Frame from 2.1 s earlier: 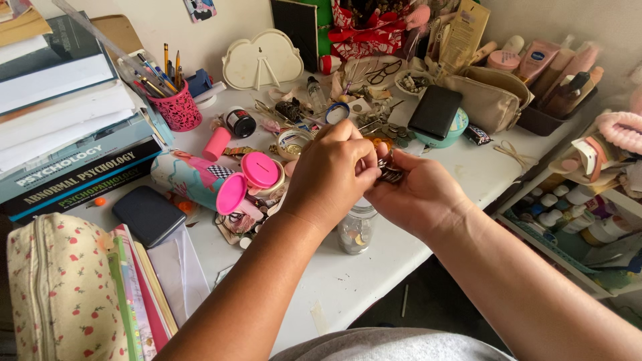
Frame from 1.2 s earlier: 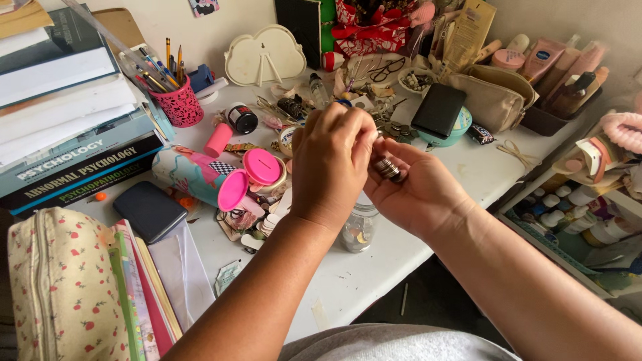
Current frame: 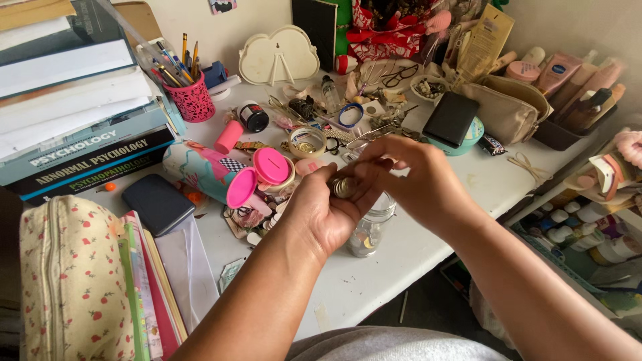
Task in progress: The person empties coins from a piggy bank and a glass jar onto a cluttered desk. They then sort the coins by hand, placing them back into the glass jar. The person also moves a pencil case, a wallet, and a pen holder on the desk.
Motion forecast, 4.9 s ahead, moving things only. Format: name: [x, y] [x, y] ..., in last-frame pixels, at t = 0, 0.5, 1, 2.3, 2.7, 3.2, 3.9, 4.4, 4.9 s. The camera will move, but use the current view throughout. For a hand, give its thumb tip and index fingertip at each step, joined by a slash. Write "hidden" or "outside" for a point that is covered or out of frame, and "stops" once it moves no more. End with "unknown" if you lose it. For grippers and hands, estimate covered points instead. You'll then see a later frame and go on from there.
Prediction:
handful of coins: [344, 188] [327, 182] [333, 184] [322, 200] [325, 206] [331, 215] [335, 210] [335, 213] [321, 203]
left hand: [335, 165]/[364, 162] [327, 173]/[329, 157] [357, 172]/[369, 179] [353, 192]/[359, 201] [333, 190]/[344, 187] [341, 197]/[358, 190] [345, 191]/[363, 182] [342, 194]/[355, 183] [323, 196]/[333, 181]
right hand: [361, 175]/[362, 163] [375, 175]/[375, 160] [372, 182]/[375, 175] [366, 185]/[369, 184] [378, 178]/[382, 179] [376, 174]/[379, 172] [369, 186]/[370, 180] [350, 207]/[348, 190] [369, 181]/[372, 169]

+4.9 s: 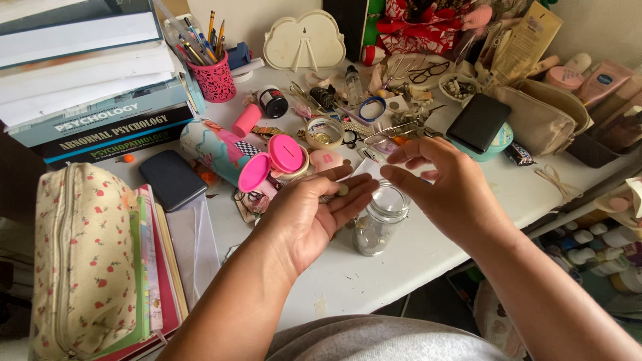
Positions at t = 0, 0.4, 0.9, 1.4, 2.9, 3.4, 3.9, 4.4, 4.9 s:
handful of coins: [335, 193] [346, 193] [361, 190] [369, 199] [325, 177] [359, 188] [352, 176] [346, 164] hidden
left hand: [337, 186]/[349, 171] [353, 171]/[366, 172] [391, 188]/[388, 199] [377, 187]/[391, 174] [336, 161]/[353, 139] [370, 175]/[394, 162] [386, 163]/[405, 147] [351, 159]/[364, 127] [388, 179]/[424, 149]
right hand: [386, 175]/[390, 163] [386, 178]/[392, 171] [394, 167]/[391, 180] [387, 189]/[378, 178] [401, 178]/[400, 168] [409, 171]/[410, 159] [386, 180]/[383, 159] [408, 179]/[409, 174] [427, 164]/[428, 160]

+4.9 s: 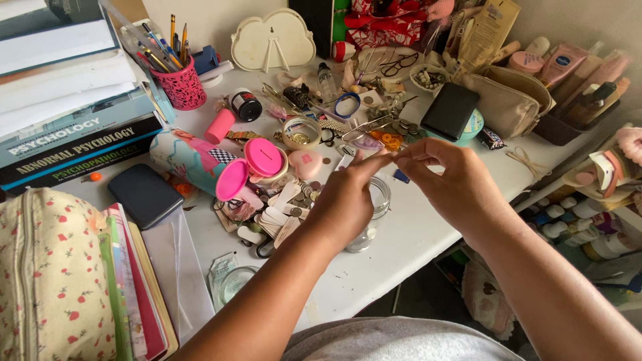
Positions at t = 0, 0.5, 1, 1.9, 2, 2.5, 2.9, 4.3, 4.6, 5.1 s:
tall clear glass jar: [369, 216] [369, 216] [369, 216] [372, 204] [385, 194] [401, 163] stops
black-handled scissors: [265, 248] [265, 248] [265, 248] [265, 248] [265, 248] [265, 248] [265, 248] [238, 220] [237, 206] [254, 204]
bunch of adhesive bandages: [281, 206] [281, 206] hidden hidden hidden [242, 186] [239, 211] [248, 211] stops
left hand: [364, 181]/[397, 149] [368, 202]/[399, 177] [302, 185]/[301, 174] [286, 235]/[293, 213] [284, 221]/[292, 203] [242, 186]/[240, 177] [239, 210]/[237, 198] [247, 216]/[225, 214] [241, 197]/[224, 209] [248, 189]/[249, 215]
right hand: [401, 163]/[402, 159] [401, 167]/[397, 163] [379, 163]/[370, 163] [356, 217]/[384, 181] [369, 203]/[396, 173] [379, 188]/[415, 180] [307, 238]/[295, 220] [317, 222]/[317, 209] [333, 205]/[327, 204] [294, 191]/[289, 194]

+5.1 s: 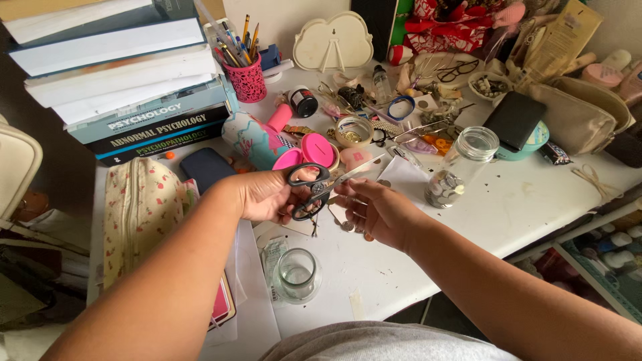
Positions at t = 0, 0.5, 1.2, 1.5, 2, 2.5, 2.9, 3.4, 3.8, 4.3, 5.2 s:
black-handled scissors: [323, 187] [342, 182] [339, 185] [350, 187] [373, 170] [334, 108] [295, 56] [258, 56] [249, 49] stops
left hand: [316, 174]/[312, 199] [311, 170]/[316, 188] [341, 185]/[341, 190] [334, 187]/[332, 187] [317, 197]/[317, 198] [298, 135]/[306, 140] [295, 96]/[299, 100] [290, 75]/[298, 79] [288, 101]/[297, 106] [311, 163]/[316, 166] [310, 163]/[321, 145]
right hand: [354, 180]/[349, 183] [359, 169]/[361, 175] [353, 169]/[341, 181] [345, 171]/[332, 177] [370, 150]/[362, 156] [322, 91]/[321, 94] [286, 40]/[287, 48] [265, 68]/[259, 49] [289, 90]/[281, 67] [346, 187]/[340, 163] [374, 252]/[369, 227]

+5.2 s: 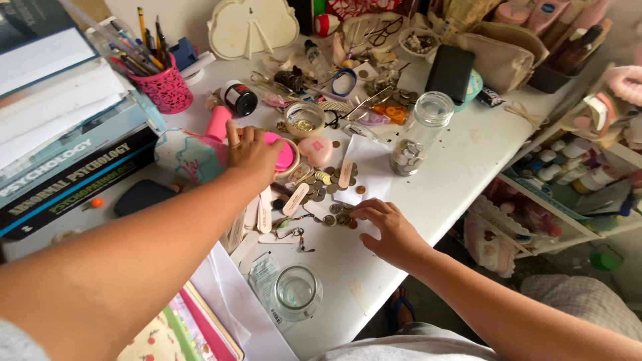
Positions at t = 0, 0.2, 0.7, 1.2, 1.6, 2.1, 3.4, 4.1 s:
Barbie-print cylindrical piggy bank: [195, 160] [195, 160] [208, 162] [196, 107] [506, 29] [514, 103] [458, 116] [458, 116]
round pink slotted lid: [279, 151] [285, 148] [270, 121] stops
left hand: [271, 165]/[277, 143] [279, 156]/[273, 143] [234, 118]/[206, 107] [239, 118]/[152, 121] [522, 53]/[472, 10] [448, 106]/[396, 73] [270, 212]/[271, 197] [282, 208]/[276, 199]
right hand: [364, 240]/[353, 216] [368, 238]/[356, 221] [372, 229]/[359, 216] [362, 198]/[352, 182] [477, 105]/[501, 66] [479, 142]/[521, 113] [341, 223]/[340, 216] [359, 197]/[357, 206]

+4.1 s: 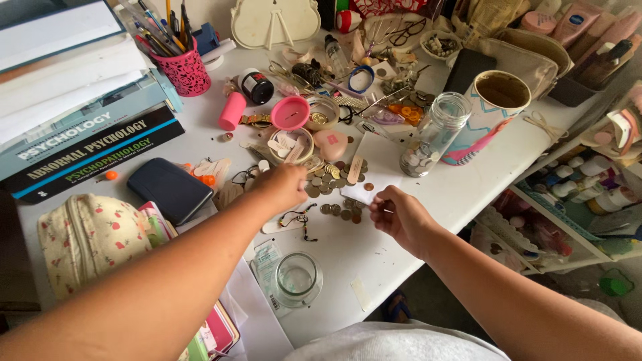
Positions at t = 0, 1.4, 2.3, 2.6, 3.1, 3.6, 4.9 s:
folded white paper: [375, 168] [375, 168] [375, 168] [383, 157] [383, 162] [380, 154] [223, 236]
left hand: [302, 197]/[297, 187] [324, 198]/[330, 163] [350, 200]/[362, 190] [350, 212]/[357, 196] [367, 167]/[367, 153] [345, 168]/[347, 164] [49, 298]/[73, 294]
right hand: [380, 192]/[378, 201] [361, 211]/[352, 200] [395, 197]/[409, 181] [384, 178]/[388, 188] [402, 168]/[410, 170] [409, 147]/[374, 165] [218, 245]/[209, 238]

